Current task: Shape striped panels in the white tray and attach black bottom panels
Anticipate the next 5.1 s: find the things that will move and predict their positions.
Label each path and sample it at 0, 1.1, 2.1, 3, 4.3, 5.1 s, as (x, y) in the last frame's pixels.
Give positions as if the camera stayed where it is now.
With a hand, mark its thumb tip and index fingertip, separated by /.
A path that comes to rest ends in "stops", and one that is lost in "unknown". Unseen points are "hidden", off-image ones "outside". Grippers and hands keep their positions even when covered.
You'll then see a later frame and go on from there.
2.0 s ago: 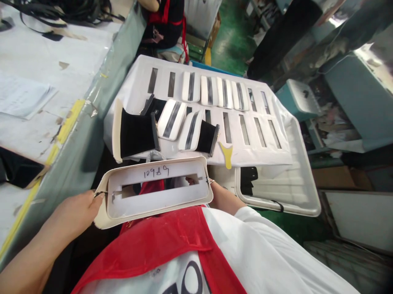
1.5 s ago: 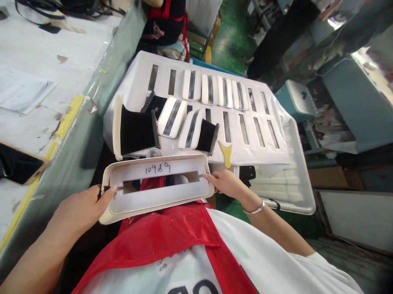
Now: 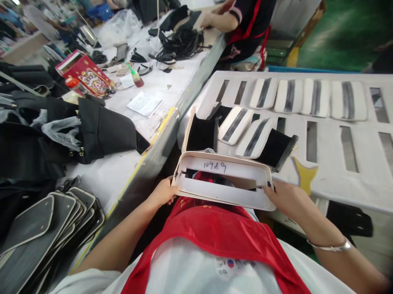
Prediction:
white slotted tray with cream shell: (222, 180) (223, 180) (223, 179) (216, 180) (221, 180) (214, 181)
left hand: (181, 187)/(181, 183) (177, 168)/(174, 174) (184, 176)/(175, 179) (182, 168)/(174, 174) (181, 170)/(174, 176) (195, 195)/(199, 199)
right hand: (263, 186)/(271, 192) (269, 186)/(275, 195) (262, 190)/(273, 196) (266, 170)/(270, 178) (269, 191)/(271, 195) (275, 157)/(276, 170)

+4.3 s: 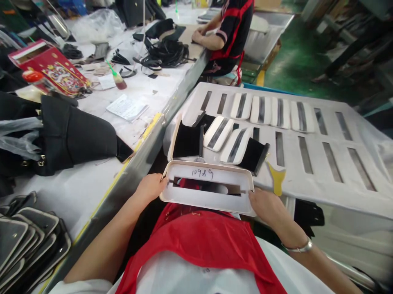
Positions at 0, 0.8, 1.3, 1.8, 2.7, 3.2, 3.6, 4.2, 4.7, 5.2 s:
white slotted tray with cream shell: (207, 187) (200, 188) (199, 188) (199, 187) (201, 188) (201, 189) (200, 190) (201, 191) (203, 192) (205, 195)
striped white panel with black lining: (236, 146) (236, 146) (242, 146) (270, 120) (237, 149) (290, 137) (259, 141) (199, 148) (191, 145) (184, 157)
left hand: (166, 179)/(159, 187) (181, 205)/(186, 209) unknown
right hand: (249, 195)/(250, 199) (252, 164)/(253, 175) (249, 142)/(248, 144) (290, 115)/(289, 115) (241, 159)/(243, 148) (296, 128)/(300, 115) unknown

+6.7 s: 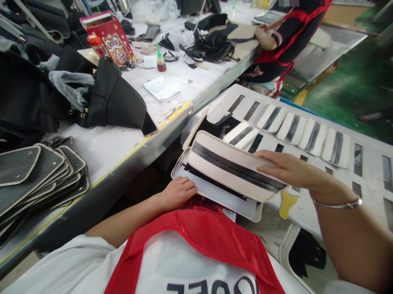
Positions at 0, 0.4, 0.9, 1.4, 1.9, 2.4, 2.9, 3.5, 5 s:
white slotted tray with cream shell: (215, 188) (215, 189) (214, 186) (214, 186) (214, 184) (215, 181) (217, 180) (221, 180) (223, 181)
striped white panel with black lining: (235, 169) (227, 172) (218, 179) (214, 180) (213, 182) (214, 178) (218, 178) (222, 178) (224, 179)
left hand: (195, 197)/(195, 192) (196, 196)/(194, 193) (194, 194)/(195, 191) (195, 194)/(196, 191) (195, 192)/(195, 192) (195, 191)/(196, 191) (195, 190)/(196, 190) (181, 164)/(182, 158) (181, 160)/(176, 167)
right hand: (256, 169)/(247, 161) (240, 169)/(231, 160) (233, 176)/(226, 170) (222, 176)/(222, 164) (199, 161)/(192, 153) (199, 158)/(194, 154) (189, 172)/(186, 167) (192, 173)/(186, 165) (187, 177)/(186, 164)

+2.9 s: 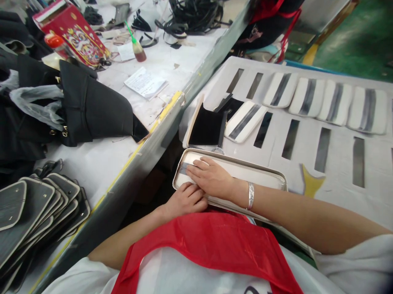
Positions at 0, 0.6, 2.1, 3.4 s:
left hand: (203, 200)/(204, 200) (179, 174)/(179, 166) (180, 167)/(176, 175) (181, 162)/(175, 168)

